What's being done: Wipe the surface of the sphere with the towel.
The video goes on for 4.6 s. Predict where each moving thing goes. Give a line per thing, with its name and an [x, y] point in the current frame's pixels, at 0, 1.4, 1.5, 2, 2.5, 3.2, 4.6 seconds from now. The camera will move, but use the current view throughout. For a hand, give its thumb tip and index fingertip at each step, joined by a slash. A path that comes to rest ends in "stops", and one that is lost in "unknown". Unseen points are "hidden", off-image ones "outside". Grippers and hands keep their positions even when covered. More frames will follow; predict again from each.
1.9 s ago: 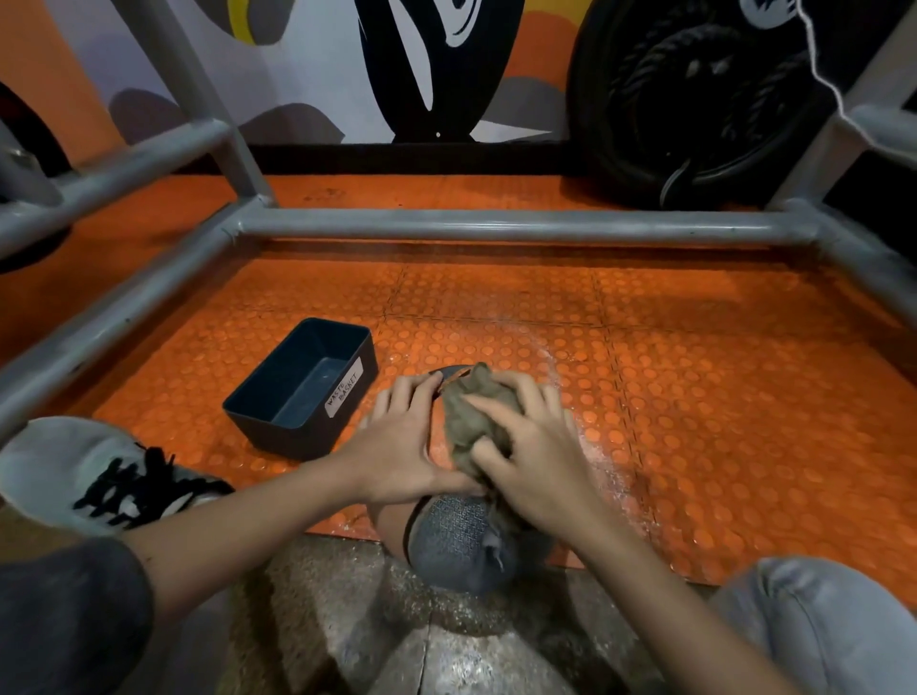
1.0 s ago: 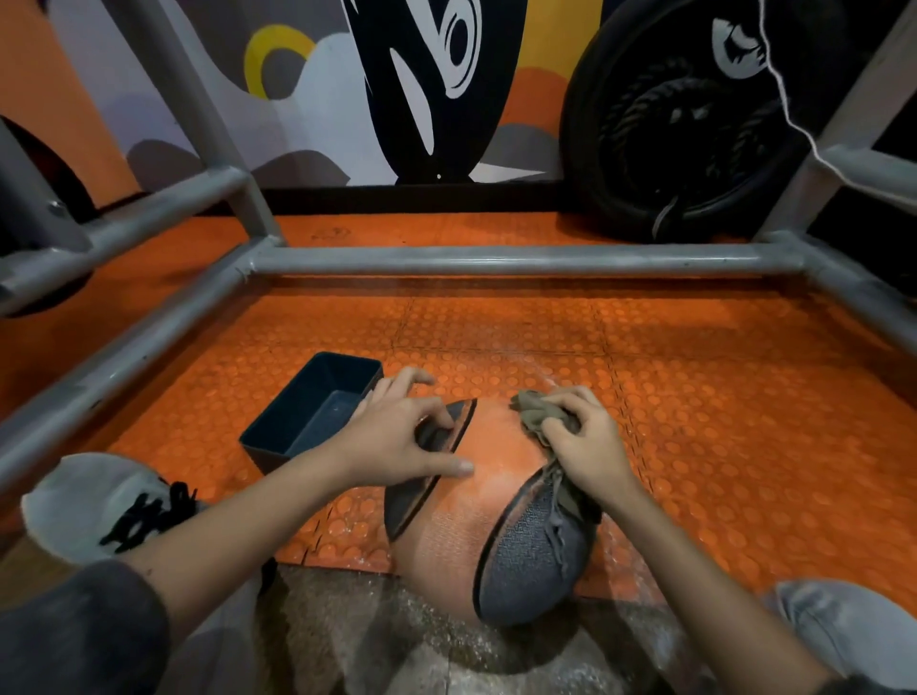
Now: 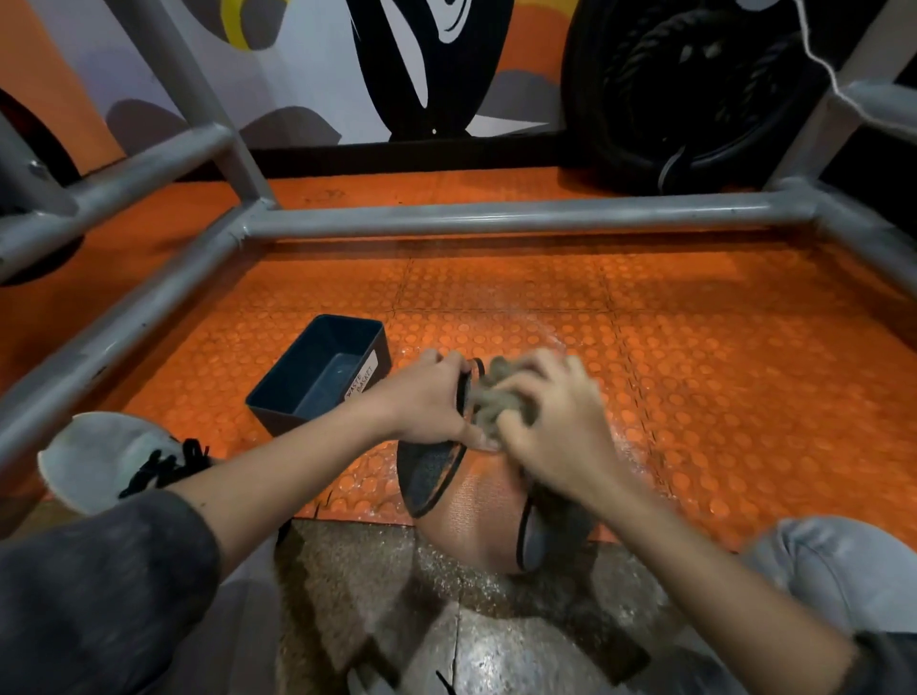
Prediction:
orange and gray medicine ball: [494, 476] [503, 474] [500, 475] [507, 474] [508, 483] [497, 505] [513, 528]
olive green towel: [499, 397] [543, 403] [516, 415] [548, 389] [485, 437] [424, 441] [473, 455]
left hand: [500, 446]/[473, 368] [508, 469]/[476, 379] [503, 472]/[471, 381] [498, 466]/[476, 376] [506, 387]/[481, 381] [452, 372]/[477, 383] [519, 392]/[526, 389]
right hand: [507, 399]/[494, 392] [543, 404]/[527, 397] [521, 431]/[502, 416] [540, 379]/[523, 373] [536, 367]/[505, 329] [506, 416]/[485, 389] [540, 421]/[522, 389]

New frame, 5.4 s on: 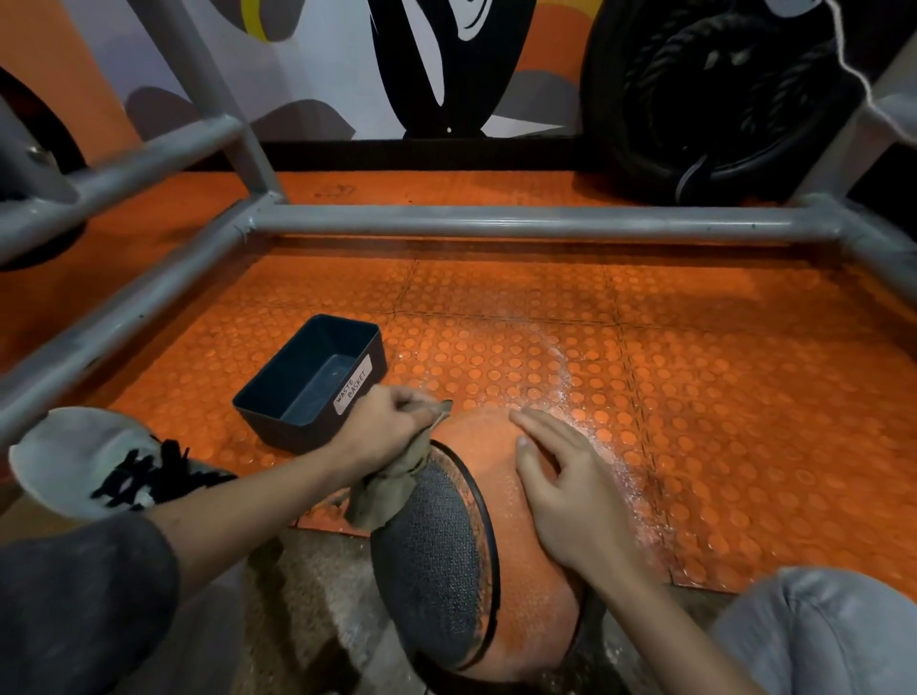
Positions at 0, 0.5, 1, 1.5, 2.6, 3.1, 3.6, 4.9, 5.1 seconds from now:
orange and gray medicine ball: [490, 547] [497, 483] [477, 490] [492, 488] [482, 498] [492, 477] [489, 465] [494, 465] [482, 490]
olive green towel: [394, 474] [451, 463] [401, 448] [455, 463] [413, 454] [407, 444] [432, 445] [440, 453] [399, 450]
left hand: [447, 407]/[447, 413] [493, 415]/[500, 411] [435, 378]/[441, 377] [502, 397]/[512, 391] [446, 378]/[452, 377] [438, 373]/[442, 376] [458, 375]/[458, 369] [457, 379]/[453, 372] [426, 377]/[431, 379]
right hand: [515, 436]/[506, 403] [516, 359]/[502, 375] [486, 427]/[486, 384] [518, 397]/[508, 366] [501, 407]/[482, 380] [514, 384]/[492, 368] [494, 356]/[503, 344] [507, 363]/[507, 347] [502, 421]/[501, 390]

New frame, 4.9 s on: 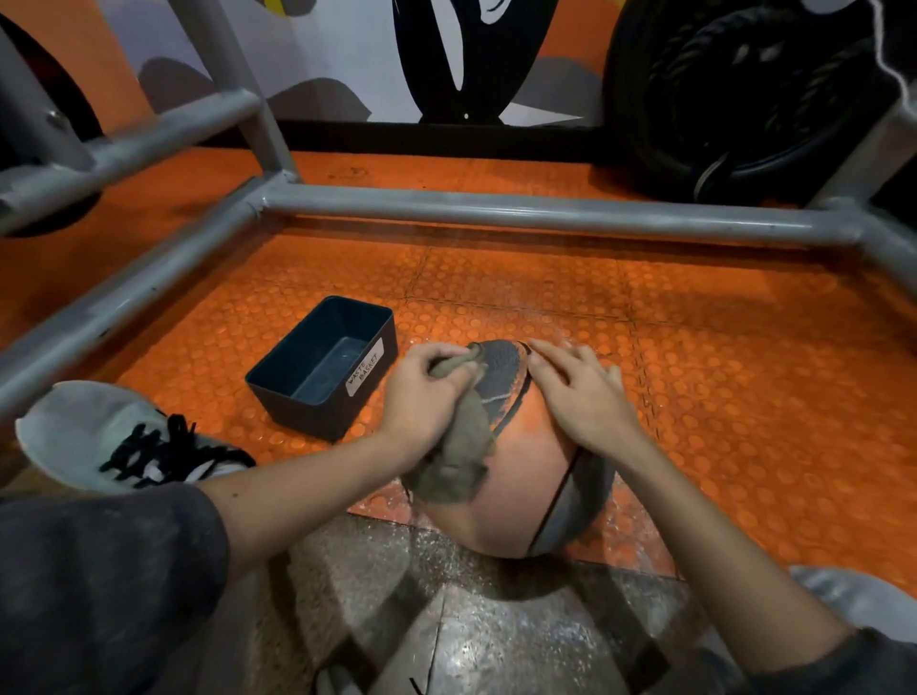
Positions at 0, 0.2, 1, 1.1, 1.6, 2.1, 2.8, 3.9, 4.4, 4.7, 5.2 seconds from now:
orange and gray medicine ball: [509, 451] [500, 475] [506, 480] [506, 481] [507, 466] [511, 446] [509, 475] [526, 465] [536, 463] [543, 464] [539, 482]
olive green towel: [457, 437] [415, 432] [419, 431] [426, 436] [438, 420] [489, 442] [438, 440] [446, 436] [488, 445] [498, 453] [461, 452]
left hand: [477, 364]/[473, 356] [444, 361]/[449, 363] [462, 358]/[466, 361] [462, 363]/[469, 361] [484, 357]/[485, 357] [547, 425]/[553, 414] [471, 354]/[476, 360] [481, 368]/[481, 367] [540, 374]/[544, 366] [554, 383]/[554, 383] [511, 370]/[506, 380]
right hand: [528, 351]/[527, 335] [525, 407]/[522, 377] [533, 390]/[507, 367] [538, 390]/[512, 365] [544, 371]/[522, 353] [554, 342]/[533, 337] [519, 371]/[502, 352] [585, 372]/[566, 352] [600, 373]/[584, 350] [613, 376]/[595, 352] [609, 369]/[588, 376]

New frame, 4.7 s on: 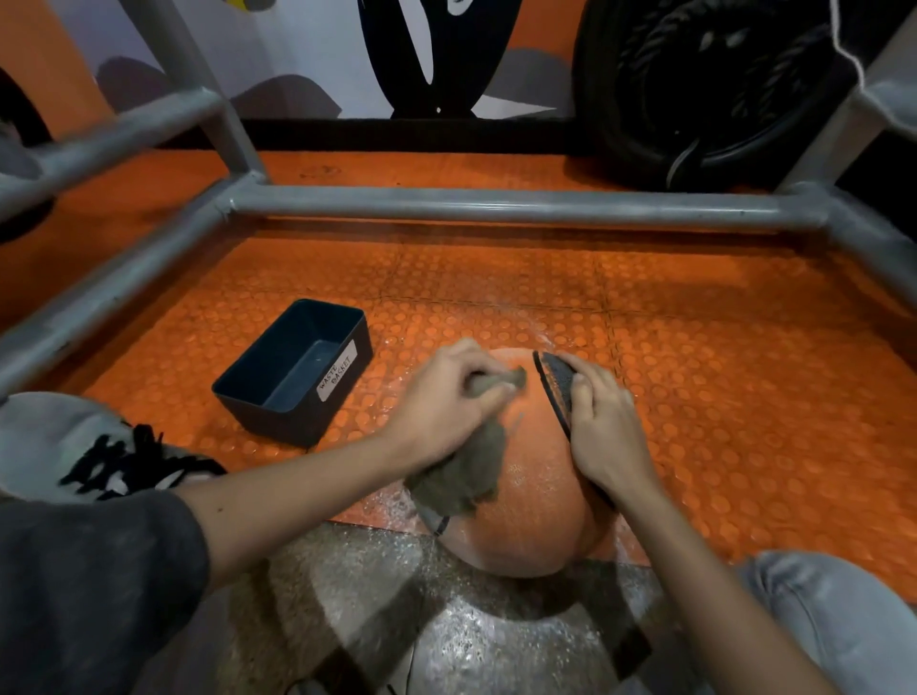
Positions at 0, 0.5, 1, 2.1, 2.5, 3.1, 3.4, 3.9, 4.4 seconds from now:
orange and gray medicine ball: [513, 463] [507, 482] [497, 522] [506, 521] [509, 519] [511, 497] [518, 492] [492, 446] [506, 420]
olive green towel: [463, 456] [426, 456] [419, 462] [452, 484] [469, 508] [461, 475] [449, 470] [439, 416] [465, 424]
left hand: [517, 382]/[517, 381] [475, 370]/[469, 381] [476, 382]/[469, 395] [515, 411]/[532, 403] [549, 440]/[560, 432] [531, 395]/[540, 385] [500, 392]/[500, 393] [466, 340]/[465, 333] [489, 358]/[508, 343]
right hand: [579, 371]/[562, 348] [573, 364]/[552, 372] [534, 415]/[519, 382] [556, 401]/[537, 386] [564, 400]/[544, 381] [571, 380]/[549, 372] [583, 374]/[556, 370] [506, 359]/[493, 330] [522, 316]/[504, 311]

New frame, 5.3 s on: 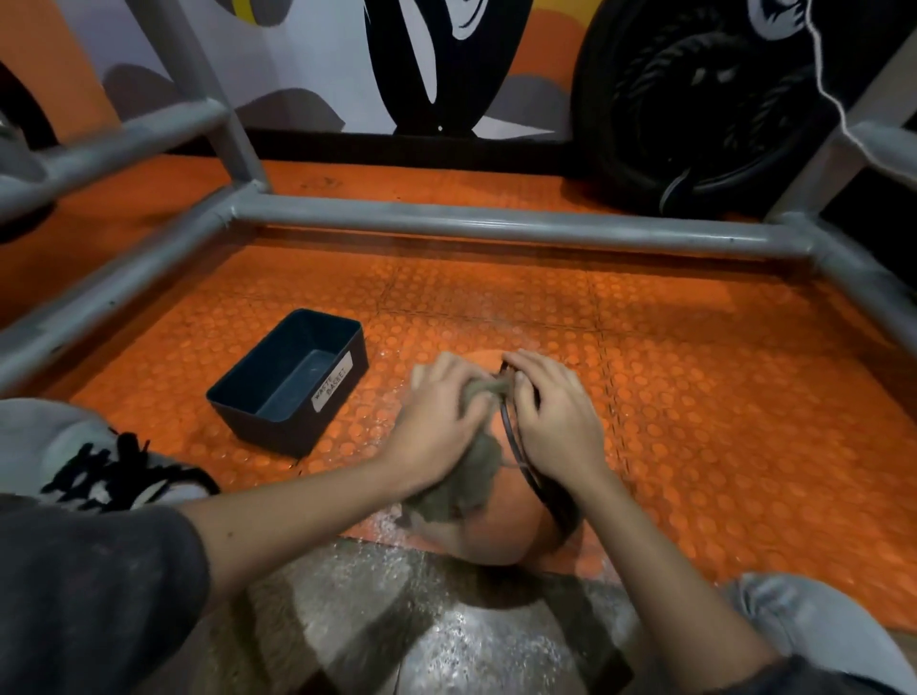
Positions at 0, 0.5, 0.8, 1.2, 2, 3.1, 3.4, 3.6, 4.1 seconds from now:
orange and gray medicine ball: [493, 459] [505, 446] [511, 450] [499, 446] [508, 454] [507, 455] stops
olive green towel: [461, 464] [485, 397] [515, 395] [438, 436] [502, 423] [515, 429] [451, 442] [511, 425] [461, 446]
left hand: [489, 383]/[495, 377] [494, 337]/[485, 331] [533, 388]/[516, 358] [420, 390]/[416, 376] [511, 386]/[504, 376] [521, 389]/[514, 378] [443, 382]/[439, 377] [517, 387]/[512, 377] [452, 389]/[454, 383]
right hand: [520, 374]/[502, 353] [537, 349]/[524, 335] [547, 353]/[531, 337] [544, 359]/[534, 341] [567, 378]/[552, 353] [564, 382]/[546, 354] [564, 384]/[548, 355] [561, 381]/[543, 354] [553, 383]/[540, 357]

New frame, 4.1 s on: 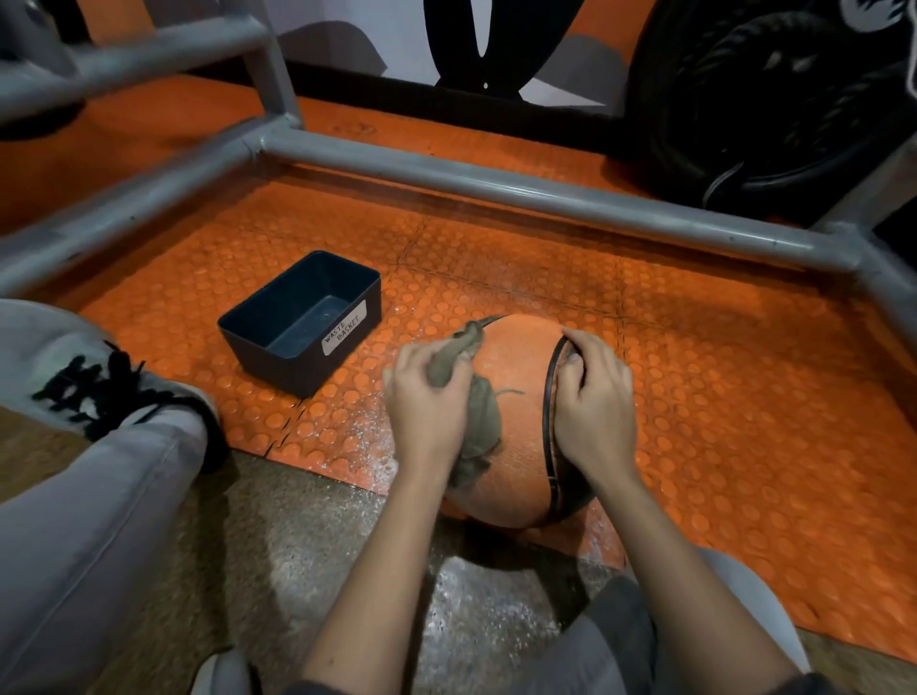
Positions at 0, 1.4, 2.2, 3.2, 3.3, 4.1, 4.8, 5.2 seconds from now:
orange and gray medicine ball: [507, 421] [517, 433] [514, 414] [515, 456] [513, 448] [508, 432] [521, 460] [514, 461]
olive green towel: [470, 404] [497, 402] [512, 426] [471, 401] [468, 404] [486, 428] [502, 420] [444, 425]
left hand: [468, 346]/[472, 339] [511, 344]/[510, 335] [521, 376]/[525, 365] [485, 341]/[485, 328] [482, 347]/[482, 334] [506, 373]/[509, 356] [525, 345]/[528, 352] [461, 348]/[449, 353]
right hand: [574, 354]/[562, 327] [541, 329]/[522, 312] [528, 305]/[509, 301] [529, 365]/[511, 341] [525, 344]/[506, 328] [537, 325]/[518, 315] [551, 350]/[536, 330] [549, 367]/[525, 341]

